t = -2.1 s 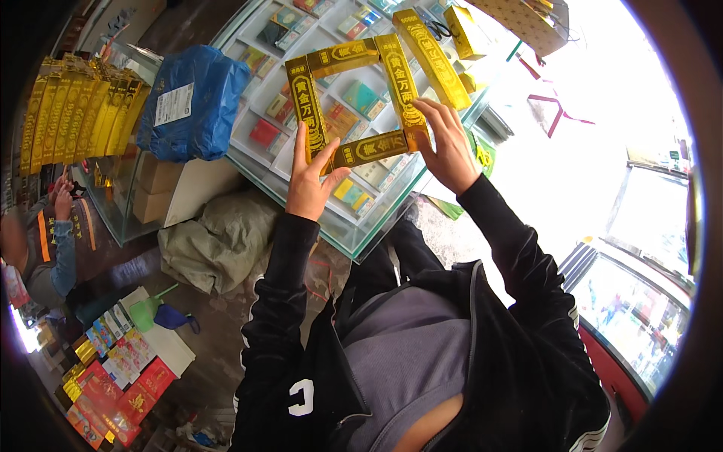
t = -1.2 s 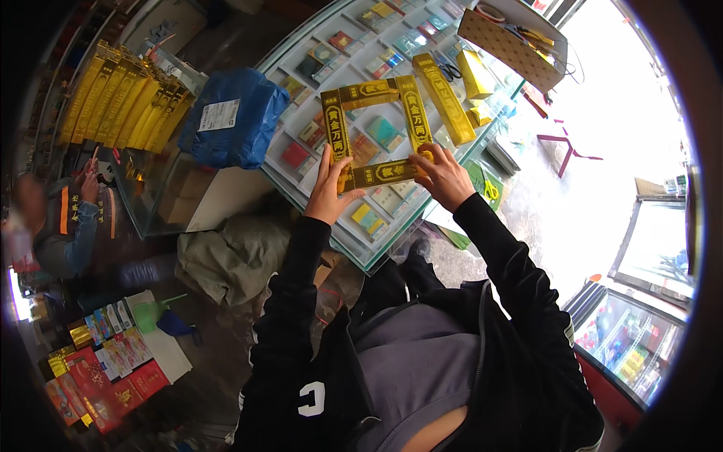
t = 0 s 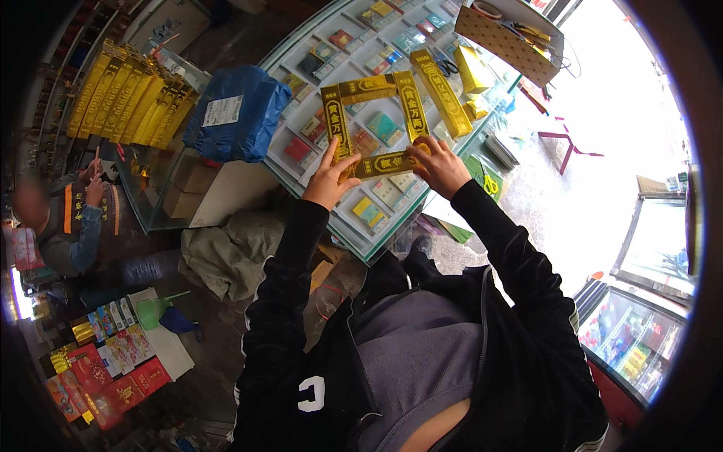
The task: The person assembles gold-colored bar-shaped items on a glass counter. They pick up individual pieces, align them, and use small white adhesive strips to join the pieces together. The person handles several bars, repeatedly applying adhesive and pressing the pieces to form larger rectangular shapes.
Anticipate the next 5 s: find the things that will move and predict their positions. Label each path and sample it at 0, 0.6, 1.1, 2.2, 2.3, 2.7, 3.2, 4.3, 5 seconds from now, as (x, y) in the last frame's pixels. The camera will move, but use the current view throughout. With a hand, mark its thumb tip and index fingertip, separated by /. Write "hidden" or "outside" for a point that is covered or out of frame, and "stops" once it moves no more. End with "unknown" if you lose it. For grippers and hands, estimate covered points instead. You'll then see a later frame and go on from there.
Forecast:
left hand: (357, 183)/(358, 155) (359, 182)/(358, 155) (356, 184)/(358, 154) (357, 183)/(356, 148) (357, 184)/(355, 146) (356, 189)/(336, 140) (339, 201)/(307, 163) (323, 204)/(294, 186) (340, 142)/(314, 129)
right hand: (417, 171)/(409, 150) (418, 167)/(410, 151) (418, 168)/(411, 150) (422, 172)/(411, 142) (423, 172)/(413, 140) (426, 163)/(425, 130) (458, 143)/(459, 125) (437, 91)/(436, 88) (401, 132)/(410, 103)

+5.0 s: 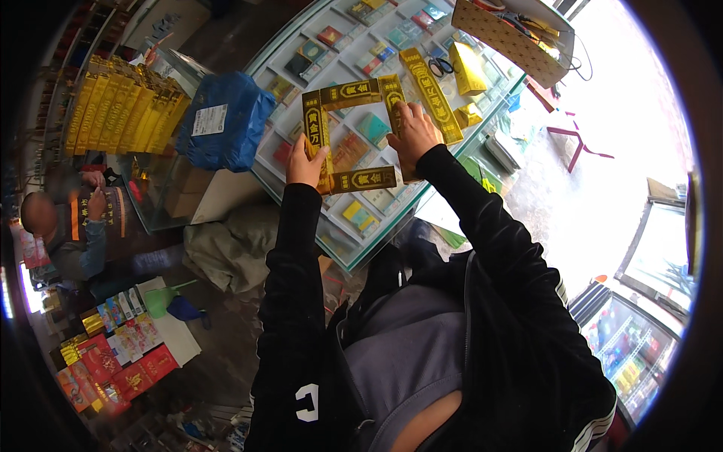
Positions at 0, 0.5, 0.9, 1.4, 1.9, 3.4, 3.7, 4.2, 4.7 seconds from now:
roll of clear tape: hidden hidden hidden hidden hidden (421, 211) (435, 240) (422, 272) (417, 234)
left hand: (327, 148)/(301, 133) (332, 149)/(307, 132) (338, 152)/(308, 130) (352, 163)/(317, 130) (371, 196)/(367, 165) (347, 201)/(348, 166) (344, 232)/(363, 200) (366, 263)/(372, 261) (358, 236)/(353, 232)
right hand: (389, 138)/(399, 106) (390, 139)/(401, 108) (390, 138)/(400, 108) (390, 137)/(400, 106) (439, 96)/(440, 87) (443, 199)/(444, 184) (450, 204)/(442, 203) (425, 220)/(418, 227) (404, 228)/(399, 213)

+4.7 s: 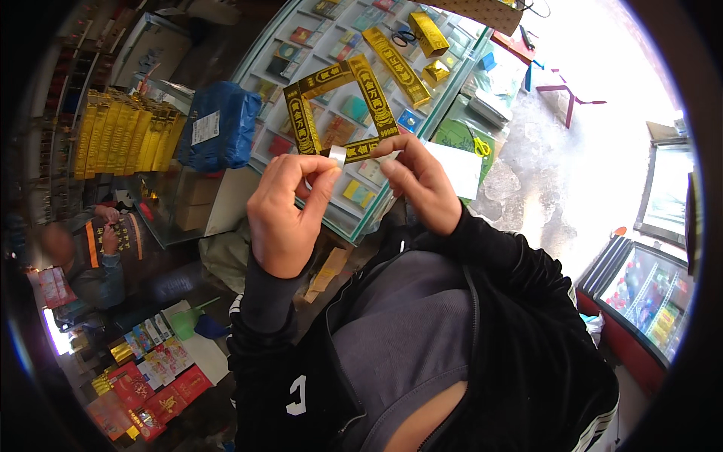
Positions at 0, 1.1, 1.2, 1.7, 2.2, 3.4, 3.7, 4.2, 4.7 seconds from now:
roll of clear tape: (390, 165) (461, 199) (481, 261) (425, 189) (478, 397) (405, 121) (386, 121) (386, 121) hidden
strip of clear tape: hidden (354, 227) (375, 344) (335, 220) hidden (290, 215) (323, 203) (372, 199) (403, 119)
left hand: (332, 173)/(325, 168) (292, 238)/(287, 255) (289, 359)/(282, 370) (292, 228)/(264, 233) (263, 419)/(264, 439) (303, 214)/(285, 190) (305, 212)/(283, 187) (338, 198)/(317, 170) (375, 155)/(365, 128)
right hand: (380, 167)/(376, 158) (423, 209)/(429, 200) (448, 301)/(461, 308) (424, 209)/(409, 199) (425, 409)/outside (398, 133)/(395, 116) (356, 182)/(355, 189) (387, 189)/(393, 190) (407, 142)/(406, 111)

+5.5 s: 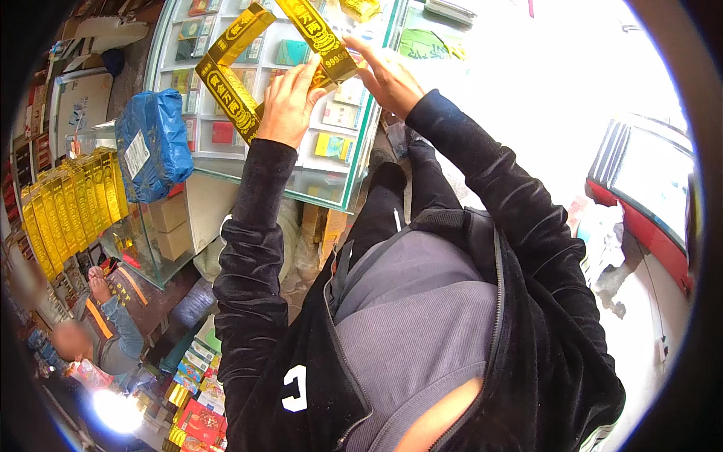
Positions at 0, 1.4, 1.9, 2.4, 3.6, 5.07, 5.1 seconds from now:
left hand: (323, 91)/(316, 58) (333, 92)/(330, 52) (332, 91)/(330, 53) (332, 91)/(330, 56) (334, 83)/(335, 52) stops
right hand: (354, 70)/(345, 36) (333, 56)/(335, 15) (334, 56)/(336, 13) (332, 54)/(333, 13) (337, 58)/(332, 16) (350, 88)/(356, 80) (350, 88)/(356, 80)

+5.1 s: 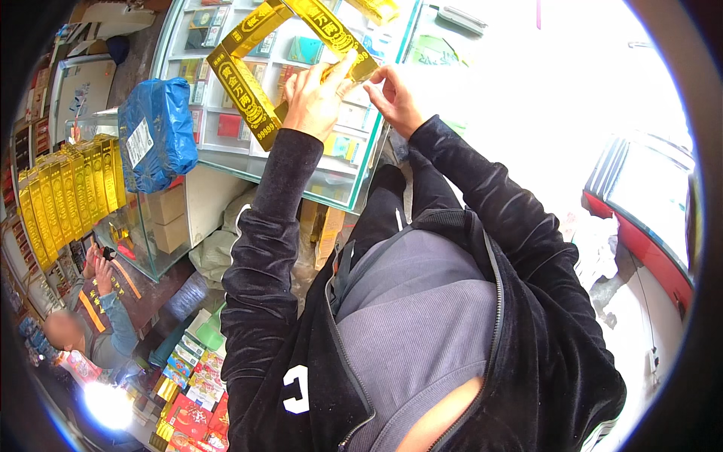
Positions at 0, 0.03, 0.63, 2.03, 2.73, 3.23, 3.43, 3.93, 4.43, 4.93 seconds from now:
strip of clear tape: (364, 80) (364, 80) (368, 100) (369, 76) hidden hidden hidden hidden hidden hidden
left hand: (346, 84)/(352, 55) (346, 84)/(352, 55) (343, 86)/(351, 55) (348, 84)/(353, 55) (350, 82)/(354, 55) (367, 102)/(344, 49) (364, 94)/(335, 46) (352, 93)/(334, 48) (349, 94)/(324, 45) (358, 90)/(326, 54)
right hand: (363, 90)/(370, 82) (363, 89)/(369, 82) (371, 116)/(378, 117) (368, 79)/(376, 77) (356, 83)/(384, 67) (370, 83)/(376, 63) (372, 85)/(376, 67) (374, 73)/(379, 61) (374, 74)/(378, 61) (369, 81)/(377, 62)

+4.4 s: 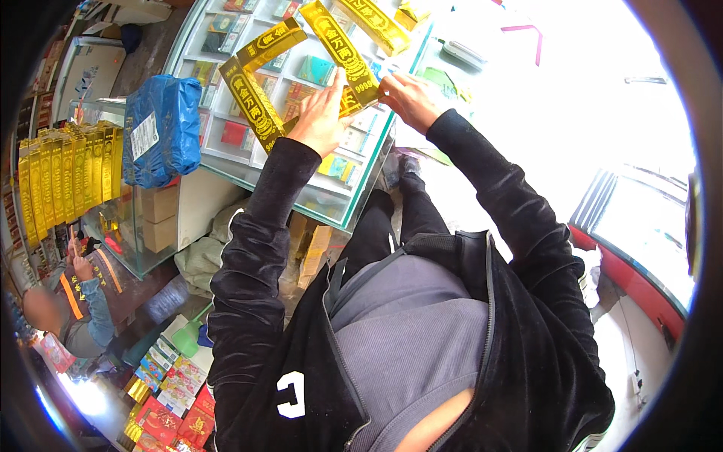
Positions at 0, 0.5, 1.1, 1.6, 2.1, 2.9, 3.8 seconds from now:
left hand: (353, 117)/(336, 68) (362, 114)/(336, 77) (363, 110)/(336, 80) (363, 110)/(332, 79) (353, 114)/(333, 80) (353, 119)/(330, 76) (366, 119)/(342, 86)
right hand: (379, 101)/(383, 89) (373, 108)/(382, 90) (377, 76)/(361, 61) (372, 100)/(350, 72) (359, 107)/(347, 76) (392, 89)/(365, 65) (421, 97)/(412, 72)

